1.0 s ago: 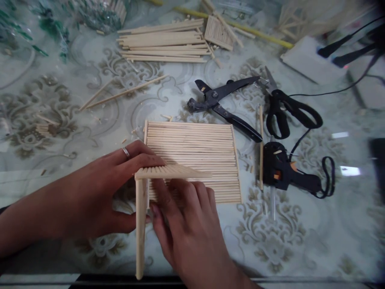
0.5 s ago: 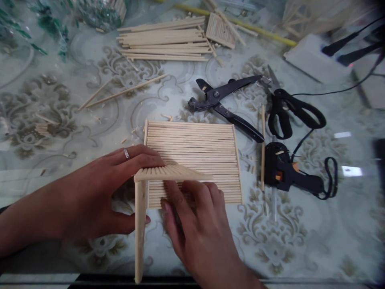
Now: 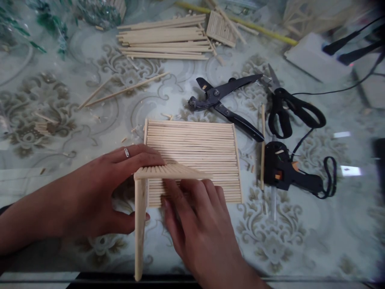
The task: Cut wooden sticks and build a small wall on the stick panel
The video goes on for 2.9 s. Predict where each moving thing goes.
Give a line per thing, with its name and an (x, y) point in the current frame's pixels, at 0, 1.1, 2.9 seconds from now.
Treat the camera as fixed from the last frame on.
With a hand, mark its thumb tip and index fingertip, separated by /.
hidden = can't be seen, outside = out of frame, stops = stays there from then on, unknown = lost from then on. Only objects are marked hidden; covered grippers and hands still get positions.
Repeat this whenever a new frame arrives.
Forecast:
right hand: (167, 200)/(165, 178) (163, 200)/(154, 171) (167, 185)/(162, 186)

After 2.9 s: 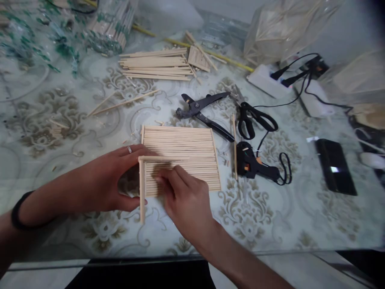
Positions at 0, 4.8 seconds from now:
left hand: (141, 192)/(163, 169) (144, 197)/(164, 160)
right hand: (162, 175)/(158, 177) (181, 162)/(174, 164)

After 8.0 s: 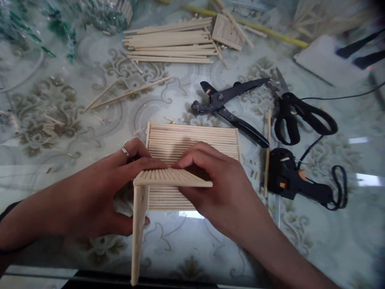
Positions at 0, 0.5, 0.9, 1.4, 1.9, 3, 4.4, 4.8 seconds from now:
right hand: (185, 176)/(178, 175) (191, 174)/(184, 176) (190, 173)/(186, 178) (190, 169)/(186, 174) (196, 173)/(190, 181) (191, 168)/(188, 178) (255, 114)/(250, 112) (174, 87)/(159, 89)

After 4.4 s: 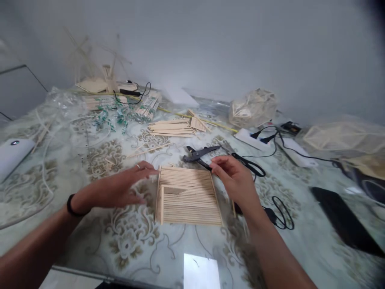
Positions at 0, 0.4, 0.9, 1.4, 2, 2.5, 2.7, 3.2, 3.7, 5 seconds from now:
thin wooden stick: (150, 150) (150, 150) (147, 153) (205, 140) (218, 163) (192, 166) (196, 165) (188, 168) (185, 180) (189, 178)
left hand: (145, 199)/(161, 175) (147, 184)/(158, 177) (147, 186)/(157, 185) (139, 167)/(145, 168) (209, 190)/(209, 185) (196, 183)/(180, 189) (198, 183)/(181, 189) (197, 185)/(180, 189) (187, 190)/(186, 192) (185, 186)/(176, 194)
right hand: (211, 165)/(212, 164) (178, 152)/(172, 151) (159, 148)/(157, 147) (210, 144)/(207, 144) (220, 176)/(220, 180) (197, 177)/(197, 183) (201, 176)/(200, 184) (197, 177)/(199, 184) (197, 181)/(201, 187) (199, 186)/(204, 194)

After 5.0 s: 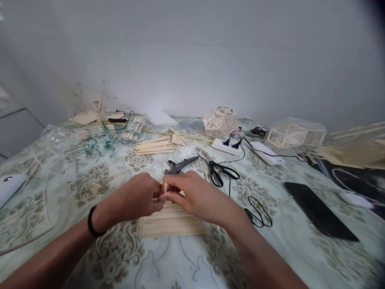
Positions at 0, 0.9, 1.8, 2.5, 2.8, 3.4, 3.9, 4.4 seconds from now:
black cutting pliers: (180, 166) (180, 166) (180, 166) (180, 166) (180, 166) (180, 166) (179, 169) (200, 142)
thin wooden stick: (165, 189) (164, 189) (163, 188) (164, 185) (163, 192) (168, 189) (154, 176) (100, 155)
left hand: (159, 197)/(151, 205) (158, 197)/(153, 203) (157, 197)/(155, 201) (159, 198)/(155, 200) (161, 200)/(161, 202) (162, 198)/(162, 203) (161, 185)/(160, 189) (137, 153)/(137, 157)
right hand: (165, 194)/(169, 200) (165, 196)/(167, 201) (164, 195)/(168, 200) (163, 194)/(164, 197) (196, 187)/(194, 185) (226, 198)/(221, 195) (183, 180)/(181, 158) (196, 151)/(193, 145)

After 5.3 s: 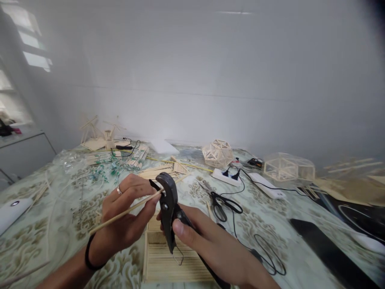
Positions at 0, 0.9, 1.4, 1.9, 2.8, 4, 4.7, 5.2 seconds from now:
black cutting pliers: (172, 215) (168, 216) (178, 196) (165, 212) (167, 214) (191, 225) (182, 225) (182, 228)
thin wooden stick: (126, 212) (124, 218) (127, 247) (127, 247) (127, 247) hidden (163, 231) (164, 232)
left hand: (152, 194)/(156, 198) (153, 198)/(155, 203) (138, 176)/(144, 168) (151, 226)/(169, 190) (151, 221)/(168, 186) (143, 225)/(144, 221) (174, 236)/(173, 234) (171, 235)/(173, 234)
right hand: (170, 223)/(158, 227) (160, 223)/(163, 229) (169, 202)/(177, 207) (162, 217)/(167, 208) (172, 216)/(175, 217) (179, 233)/(180, 234) (173, 238)/(179, 244) (173, 241)/(175, 244)

